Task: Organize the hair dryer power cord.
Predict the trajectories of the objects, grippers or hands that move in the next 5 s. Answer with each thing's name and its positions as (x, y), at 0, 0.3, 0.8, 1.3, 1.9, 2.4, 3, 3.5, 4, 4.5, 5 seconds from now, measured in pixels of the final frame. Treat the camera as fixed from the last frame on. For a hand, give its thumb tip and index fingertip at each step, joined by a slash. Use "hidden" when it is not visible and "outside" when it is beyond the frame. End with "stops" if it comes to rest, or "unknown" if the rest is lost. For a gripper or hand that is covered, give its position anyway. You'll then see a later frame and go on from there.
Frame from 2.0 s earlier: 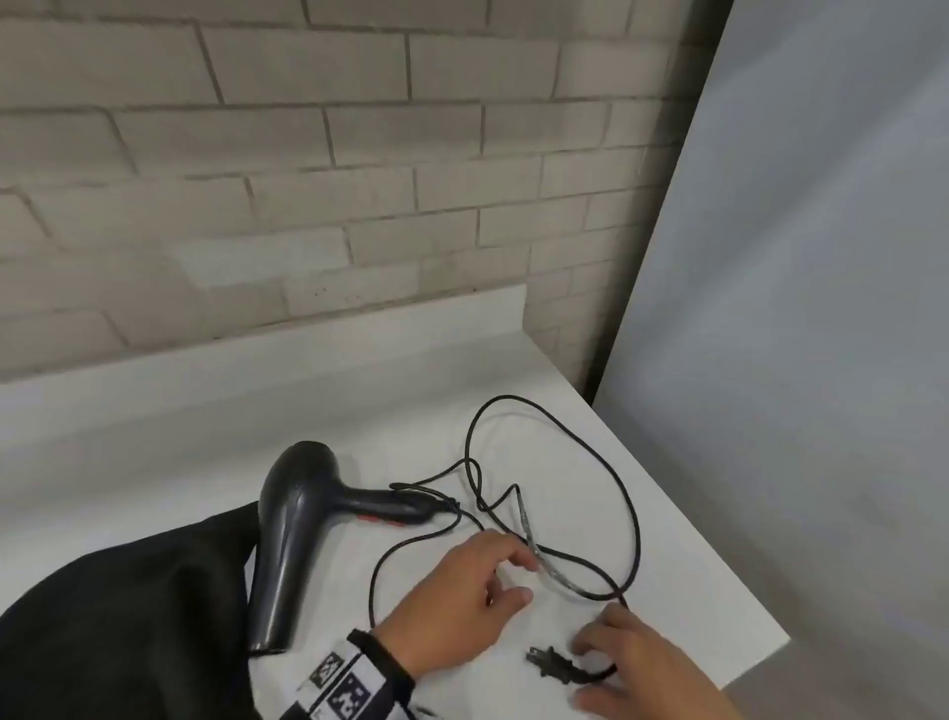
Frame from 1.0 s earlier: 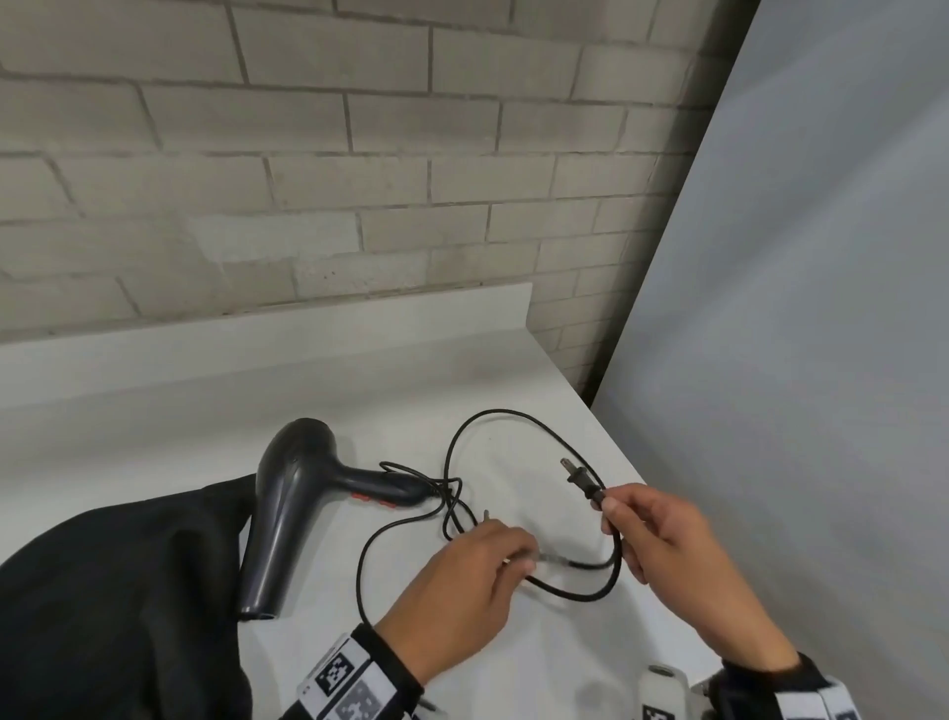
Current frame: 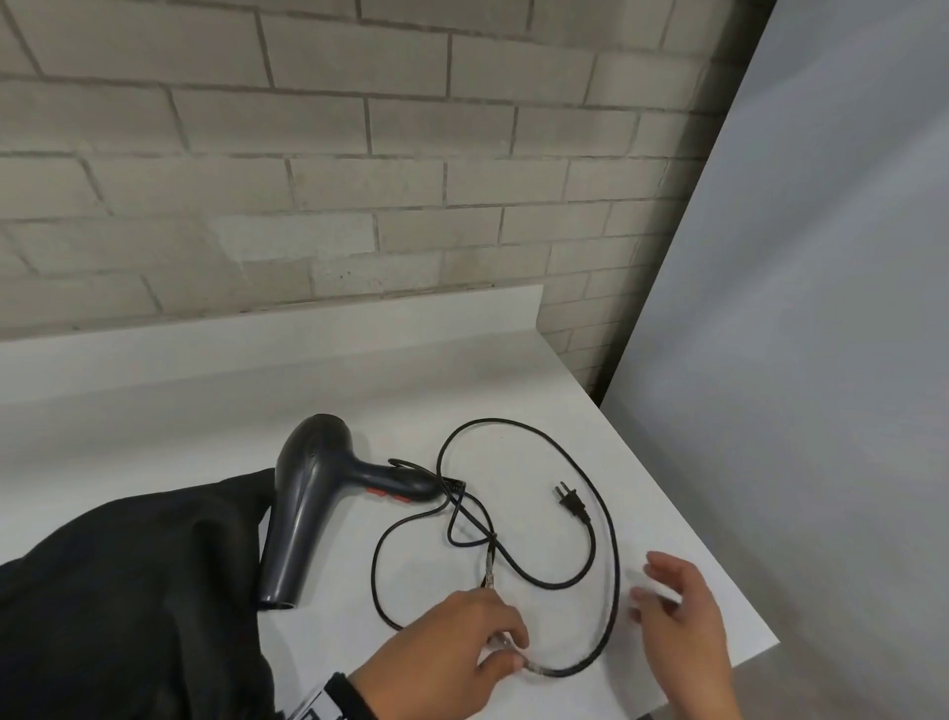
black power cord with plug: (500, 546) (499, 550) (497, 509) (497, 473) (519, 471) (515, 481) (477, 520) (509, 508) (527, 519) (524, 526) (498, 542)
left hand: (531, 653)/(534, 638) (530, 662)/(535, 643) (535, 614)/(542, 608) (586, 554)/(586, 554) (484, 480)/(460, 452) (497, 439)/(497, 458) (384, 380)/(404, 392) (509, 441)/(523, 447) (529, 513)/(508, 459) (445, 556)/(445, 523) (413, 517)/(429, 488)
right hand: (648, 590)/(643, 561) (551, 566)/(546, 550) (572, 517)/(568, 524) (585, 476)/(548, 526) (571, 514)/(556, 501) (617, 497)/(587, 493) (604, 567)/(589, 563) (701, 542)/(637, 502) (777, 420)/(722, 400) (866, 446)/(769, 448) (606, 584)/(614, 600)

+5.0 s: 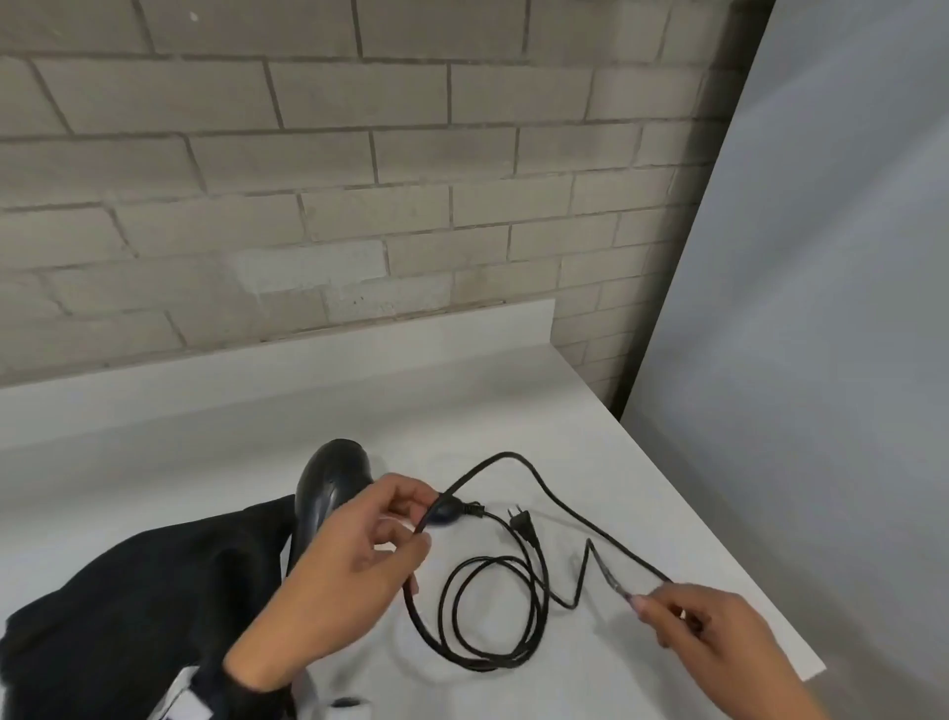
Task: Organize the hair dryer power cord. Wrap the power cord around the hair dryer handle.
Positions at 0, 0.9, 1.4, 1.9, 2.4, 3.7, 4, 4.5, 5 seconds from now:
black hair dryer: (329, 487) (329, 487) (334, 465) (320, 584) (333, 517) (316, 644) (277, 659) stops
black power cord with plug: (516, 567) (484, 605) (492, 600) (486, 558) (488, 485) (372, 489) (345, 478) (395, 510) (376, 503)
left hand: (428, 544)/(443, 514) (365, 613)/(393, 607) (477, 527)/(476, 491) (433, 441)/(443, 434) (312, 425)/(326, 415) (323, 488)/(340, 505) (217, 423)/(269, 488) (138, 420)/(187, 415) unknown
right hand: (631, 609)/(641, 626) (561, 625)/(565, 540) (568, 622)/(578, 539) (457, 633)/(463, 577) (553, 430)/(551, 434) (348, 397)/(338, 399) (318, 428)/(317, 383) (457, 538)/(452, 539) unknown

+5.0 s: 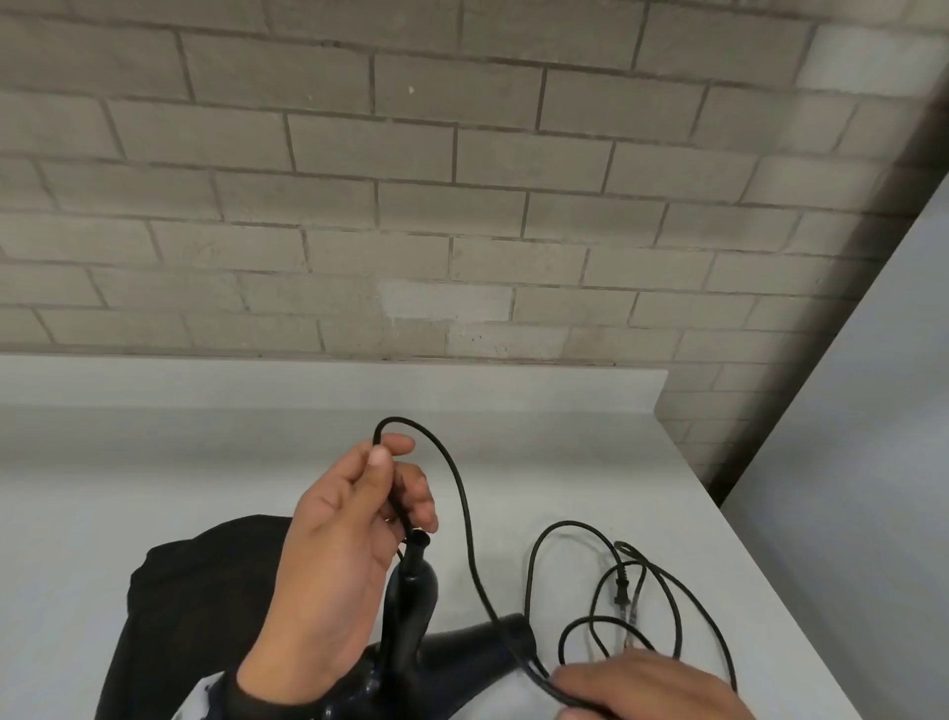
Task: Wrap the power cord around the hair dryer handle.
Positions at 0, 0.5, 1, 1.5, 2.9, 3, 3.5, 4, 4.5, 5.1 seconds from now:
black hair dryer: (410, 686) (423, 685) (438, 684) (447, 685) (407, 672) (400, 667) (422, 656) (428, 669) (435, 667) (444, 671)
black power cord with plug: (512, 555) (502, 542) (489, 527) (507, 548) (492, 572) (498, 574) (463, 542) (469, 525) (477, 499) (494, 511)

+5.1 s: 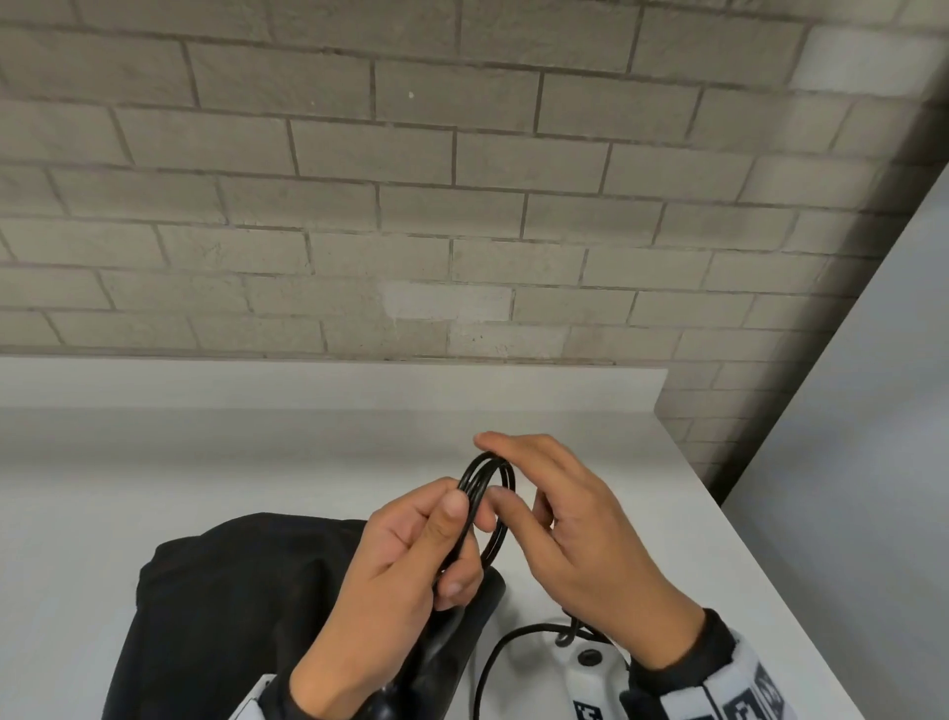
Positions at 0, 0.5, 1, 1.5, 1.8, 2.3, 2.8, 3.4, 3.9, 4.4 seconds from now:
black hair dryer: (442, 653) (446, 649) (457, 646) (438, 642) (409, 635) (373, 628) (393, 631) (384, 637) (404, 651) (413, 648)
black power cord with plug: (491, 502) (488, 498) (487, 501) (451, 479) (490, 496) (483, 508) (464, 498) (421, 479) (423, 477) (433, 491)
left hand: (468, 501)/(489, 539) (465, 518)/(484, 551) (463, 518)/(481, 557) (402, 494)/(434, 507) (348, 463)/(387, 491) (334, 461)/(368, 493) (360, 471)/(388, 490) (336, 459)/(377, 491) (412, 486)/(440, 507) (433, 504)/(456, 527)
right hand: (493, 488)/(472, 435) (502, 463)/(478, 462) (490, 469)/(473, 481) (518, 638)/(511, 626) (629, 593)/(637, 612) (632, 592)/(643, 604) (475, 584)/(479, 517) (490, 600)/(479, 575) (470, 583)/(469, 629) (480, 547)/(470, 551)

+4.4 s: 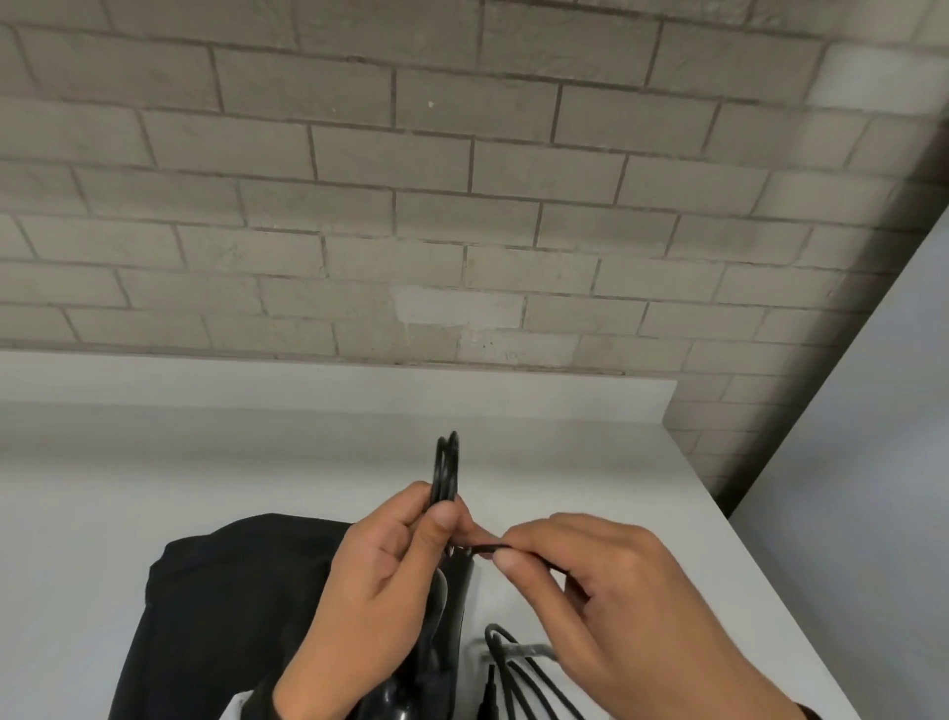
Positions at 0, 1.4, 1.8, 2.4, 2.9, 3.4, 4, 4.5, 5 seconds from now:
black hair dryer: (432, 655) (471, 661) (476, 660) (487, 666) (489, 672) (489, 670) (489, 668) (486, 662) (498, 662)
black power cord with plug: (452, 497) (515, 526) (518, 529) (520, 544) (523, 565) (513, 553) (514, 553) (511, 547) (534, 566)
left hand: (452, 510)/(474, 534) (498, 530)/(502, 570) (497, 522)/(500, 576) (497, 532)/(491, 589) (494, 520)/(482, 588) (486, 537)/(504, 550) (490, 554)/(499, 577) (484, 541)/(482, 571) (514, 569)/(503, 599)
right hand: (500, 555)/(489, 558) (493, 586)/(490, 471) (558, 504)/(504, 462) (500, 539)/(515, 526) (511, 554)/(494, 522) (524, 516)/(515, 505) (526, 524)/(513, 516) (566, 561)/(560, 536) (536, 506)/(509, 510)

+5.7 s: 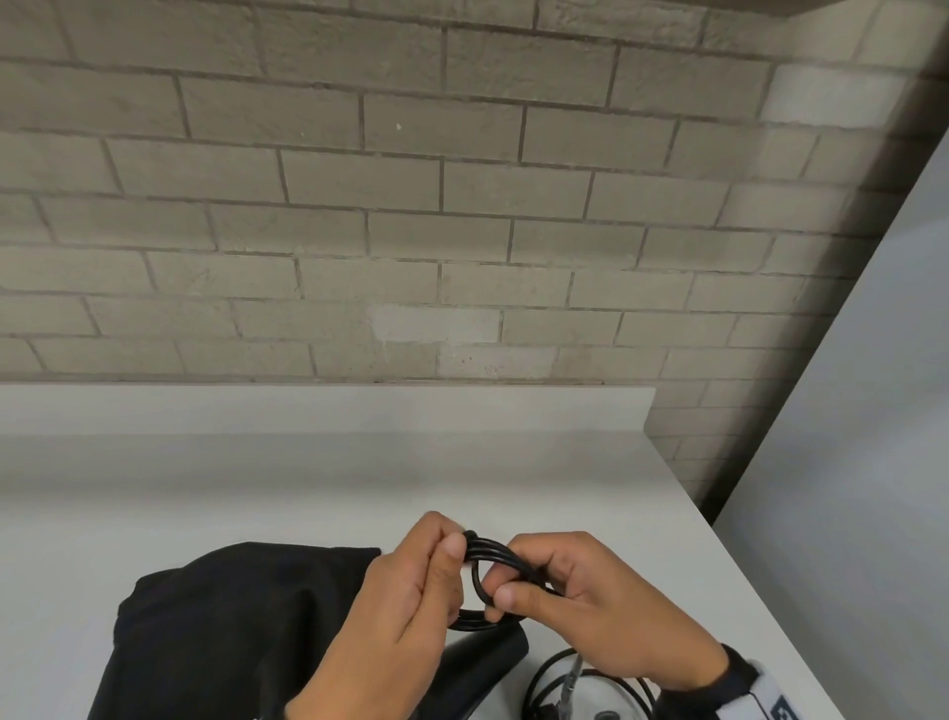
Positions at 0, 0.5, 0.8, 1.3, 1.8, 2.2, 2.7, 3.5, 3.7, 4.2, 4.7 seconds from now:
black hair dryer: (464, 672) (470, 684) (455, 676) (443, 687) (448, 685) (435, 696) (433, 701) (439, 679) (434, 679) (436, 673) (435, 665)
black power cord with plug: (494, 576) (490, 581) (479, 564) (471, 546) (484, 553) (486, 553) (492, 555) (478, 552) (476, 546) (462, 539) (466, 539)
left hand: (458, 549)/(475, 564) (468, 559)/(479, 565) (453, 528)/(461, 557) (449, 528)/(459, 539) (456, 508)/(469, 528) (452, 503)/(465, 537) (454, 519)/(466, 550) (446, 503)/(460, 528) (445, 497)/(459, 523) (416, 485)/(430, 517) (423, 485)/(436, 514)
right hand: (496, 588)/(491, 601) (494, 578)/(483, 588) (482, 604)/(510, 570) (460, 588)/(451, 582) (544, 543)/(495, 532) (458, 665)/(452, 590) (456, 601)/(463, 601) (543, 626)/(540, 526) (472, 679)/(484, 553) (656, 622)/(579, 587) (600, 641)/(630, 583)

